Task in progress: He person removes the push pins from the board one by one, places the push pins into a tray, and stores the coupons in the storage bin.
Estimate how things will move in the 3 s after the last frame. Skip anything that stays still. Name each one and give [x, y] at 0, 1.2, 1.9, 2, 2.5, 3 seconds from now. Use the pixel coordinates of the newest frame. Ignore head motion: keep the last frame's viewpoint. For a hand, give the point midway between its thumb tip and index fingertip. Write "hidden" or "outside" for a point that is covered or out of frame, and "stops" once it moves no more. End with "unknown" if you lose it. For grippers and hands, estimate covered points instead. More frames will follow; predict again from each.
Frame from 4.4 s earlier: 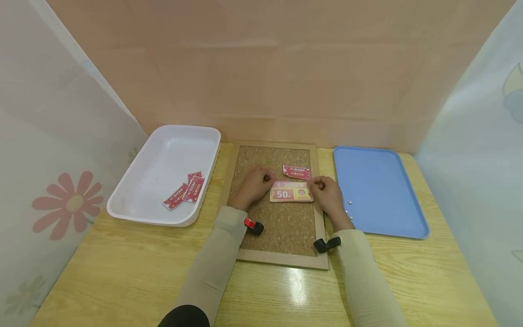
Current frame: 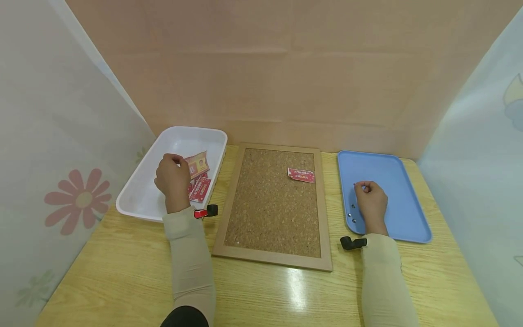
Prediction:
pink and yellow 50 coupon: [194, 167] hidden [198, 181] stops
left hand: [180, 159] [213, 147] [248, 151] [255, 153] [274, 160] [280, 158]
right hand: [365, 185] [363, 180] [354, 179] [351, 178] [349, 175] [354, 174]

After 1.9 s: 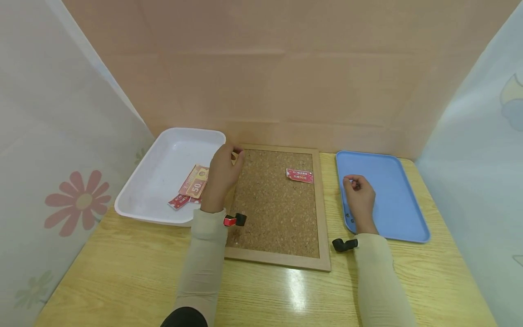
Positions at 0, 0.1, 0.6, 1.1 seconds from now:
left hand: [246, 152] [253, 153] [272, 161] [278, 159]

